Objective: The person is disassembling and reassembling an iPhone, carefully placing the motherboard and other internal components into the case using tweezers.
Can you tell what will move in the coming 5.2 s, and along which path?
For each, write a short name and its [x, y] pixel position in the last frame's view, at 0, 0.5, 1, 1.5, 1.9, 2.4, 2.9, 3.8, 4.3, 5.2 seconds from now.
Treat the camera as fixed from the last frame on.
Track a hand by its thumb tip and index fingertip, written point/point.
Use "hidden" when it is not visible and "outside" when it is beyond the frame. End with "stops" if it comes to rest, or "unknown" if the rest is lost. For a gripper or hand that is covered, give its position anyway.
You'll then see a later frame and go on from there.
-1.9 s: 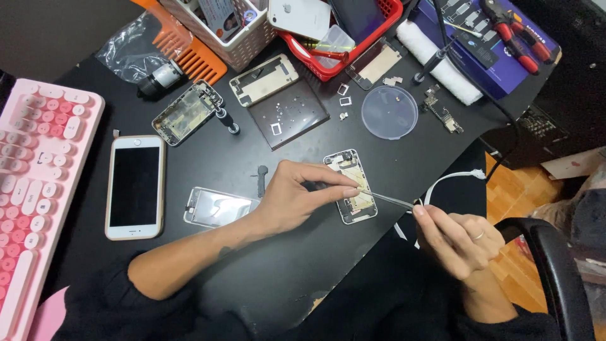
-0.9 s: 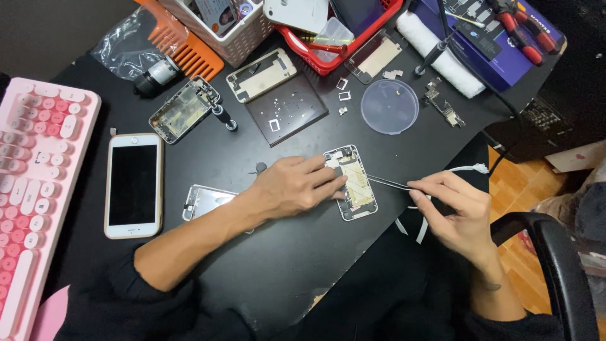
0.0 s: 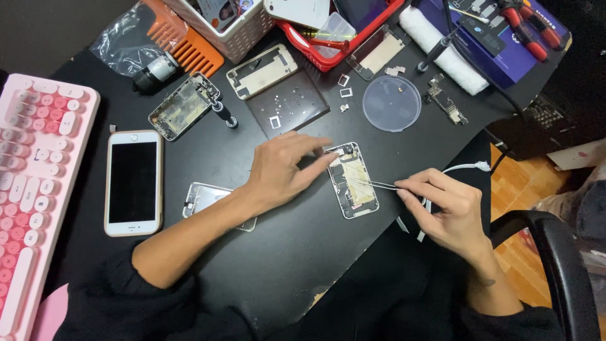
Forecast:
metal tweezers: [394, 188] [392, 189] [391, 191] [391, 192] [391, 191] [391, 190] [392, 190] [386, 171] [386, 169] [391, 161]
left hand: [332, 157]/[332, 146] [306, 159]/[314, 130] [303, 159]/[312, 133] [303, 159]/[313, 134] [303, 159]/[313, 134] [303, 159]/[312, 134] [302, 158]/[312, 134] [303, 157]/[309, 132] [316, 146]/[319, 129] [336, 160]/[339, 143]
right hand: [401, 187]/[397, 187] [398, 190]/[396, 188] [396, 195]/[394, 193] [397, 195]/[395, 192] [398, 193]/[395, 191] [398, 193]/[397, 192] [397, 191]/[396, 192] [387, 169]/[383, 171] [388, 165]/[381, 166] [389, 156]/[383, 157]

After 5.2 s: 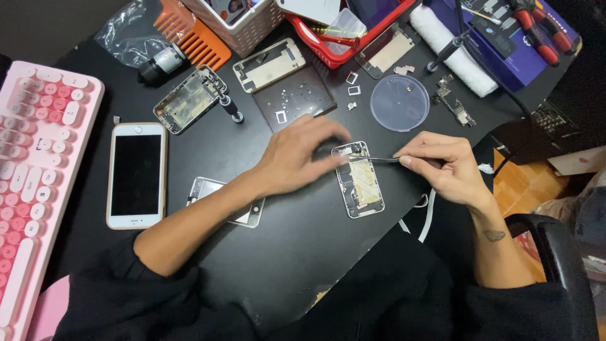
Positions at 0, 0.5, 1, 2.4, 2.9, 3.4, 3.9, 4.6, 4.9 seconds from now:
metal tweezers: [400, 160] [400, 162] [404, 160] [428, 146] [400, 142] stops
black phone battery: [493, 35] [493, 35] [493, 35] [493, 35] [493, 35] [493, 35] [493, 35] outside outside
left hand: [345, 157]/[349, 141] [347, 159]/[347, 155] [350, 156]/[348, 152] [364, 184]/[345, 164] [352, 232]/[364, 218] [351, 229]/[357, 219] [339, 221]/[360, 212] [337, 220]/[361, 209] [336, 213]/[354, 202]
right hand: [398, 156]/[392, 156] [400, 159]/[393, 158] [413, 160]/[409, 160] [434, 152]/[434, 146] [407, 148]/[403, 144] [398, 126]/[400, 118] [517, 13]/[524, 3] [513, 28]/[534, 15] [531, 12]/[557, 0]

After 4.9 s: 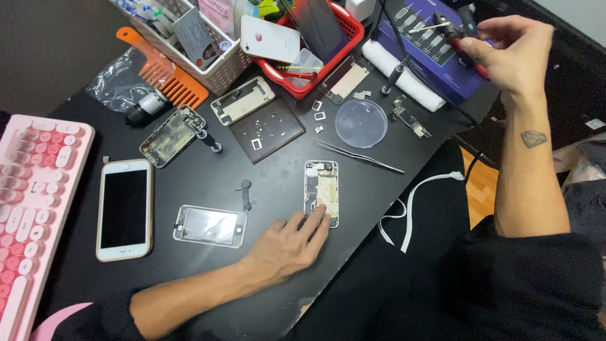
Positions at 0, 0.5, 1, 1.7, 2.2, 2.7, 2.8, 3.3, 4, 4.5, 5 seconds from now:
opened iPhone body with motherboard: [321, 194] [308, 196] [333, 203] stops
black phone battery: [469, 23] [352, 176] [334, 207] stops
left hand: [309, 227]/[324, 216] [323, 226]/[302, 210] [315, 226]/[306, 200] [317, 226]/[312, 193] [318, 225]/[316, 190] [319, 222]/[326, 203] [319, 222]/[327, 209] [315, 231]/[318, 215] [309, 229]/[310, 222] [318, 228]/[309, 192] [314, 225]/[309, 191]
right hand: [456, 41]/[475, 30] [351, 180]/[352, 170] [337, 214]/[338, 205] [340, 218]/[341, 210] [346, 218]/[353, 198] [351, 215]/[357, 209] [351, 215]/[358, 208] [353, 215]/[358, 209] [329, 219]/[327, 203] [325, 217]/[326, 194] [323, 219]/[327, 198]

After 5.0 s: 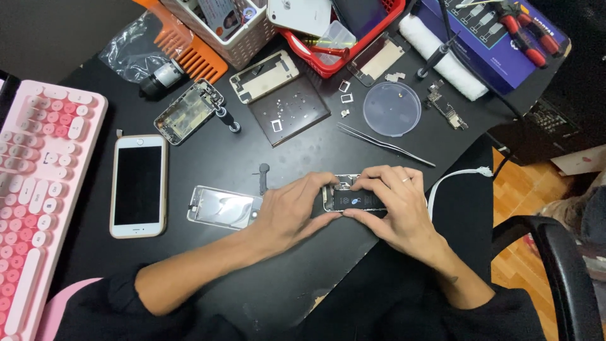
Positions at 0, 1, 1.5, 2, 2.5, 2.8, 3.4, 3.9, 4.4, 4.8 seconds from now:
left hand: [337, 216]/[335, 180] [340, 210]/[341, 187] [340, 212]/[339, 184] [338, 212]/[338, 185] [340, 210]/[338, 182] [340, 211]/[344, 165] [341, 205]/[346, 187] [342, 202]/[343, 187] stops
right hand: [346, 210]/[352, 188] [350, 207]/[354, 193] [350, 207]/[354, 194] [351, 208]/[354, 193] [351, 207]/[355, 191] [351, 209]/[355, 190] [355, 201]/[359, 183] [353, 198]/[357, 182] stops

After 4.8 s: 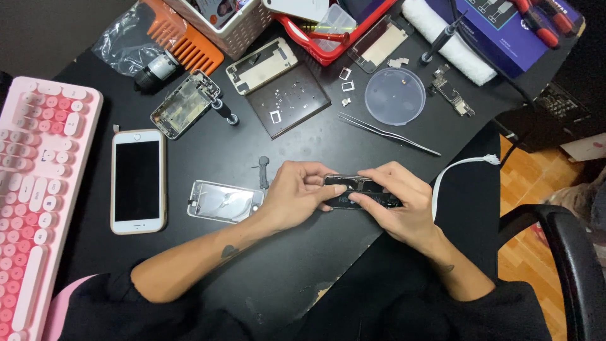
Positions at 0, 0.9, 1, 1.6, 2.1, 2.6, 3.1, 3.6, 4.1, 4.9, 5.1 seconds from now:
opened iPhone body with motherboard: [361, 192] [359, 192] [360, 194] [370, 182] [351, 192] [356, 182] [357, 188] [345, 181] [331, 174] stops
black phone battery: [362, 200] [359, 200] [360, 201] [375, 189] [355, 189] [357, 186] [360, 182] [353, 180] [340, 172] [337, 170] [338, 167]
left hand: [341, 191]/[342, 182] [338, 180]/[341, 177] [338, 182]/[340, 178] [354, 200]/[354, 174] [355, 209]/[370, 179] [342, 192]/[374, 183] [344, 191]/[374, 175] [355, 204]/[352, 162] [345, 191]/[335, 155] [343, 191]/[334, 156] [343, 194]/[332, 147]
right hand: [352, 189]/[356, 172] [368, 188]/[358, 163] [373, 194]/[367, 158] [386, 184]/[401, 135] [363, 213]/[372, 166] [366, 189]/[400, 145] [379, 180]/[382, 147] [369, 187]/[374, 148] [427, 90]/[424, 90] [366, 59]/[368, 69] [361, 55]/[369, 68]

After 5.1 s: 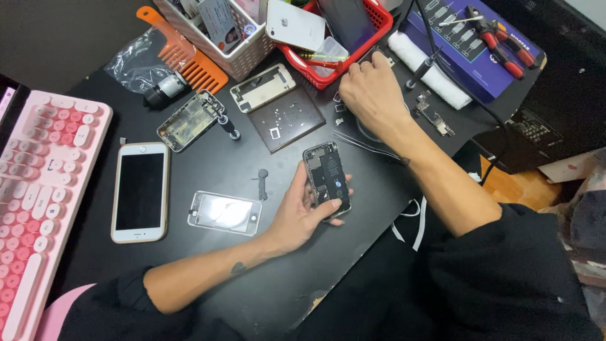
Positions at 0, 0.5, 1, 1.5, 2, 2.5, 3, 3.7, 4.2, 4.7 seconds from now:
opened iPhone body with motherboard: [328, 182] [332, 178] [341, 181] [355, 222] [356, 268] [352, 244] [338, 229] [341, 225] [326, 225] [328, 225]
black phone battery: [335, 178] hidden hidden hidden hidden hidden [345, 229] [348, 226] [334, 225] [334, 225]
white-framed phone front screen panel: [224, 213] [224, 213] [224, 213] [224, 213] [224, 212] [262, 178] [338, 152] [305, 161] [299, 160] [299, 160]
left hand: [340, 202]/[330, 160] [342, 198]/[326, 144] [349, 210]/[332, 153] [358, 263]/[357, 192] [355, 304]/[359, 241] [349, 272]/[354, 211] [334, 236]/[353, 193] [336, 225]/[357, 190] [317, 230]/[335, 189] [318, 231]/[337, 189]
right hand: [354, 80]/[362, 92] [354, 83]/[359, 93] [353, 88]/[354, 100] [285, 153]/[290, 146] [239, 233]/[252, 196] [268, 194]/[270, 153] [345, 167]/[356, 137] [314, 167]/[309, 141] [260, 74]/[262, 80] [245, 91]/[248, 93]

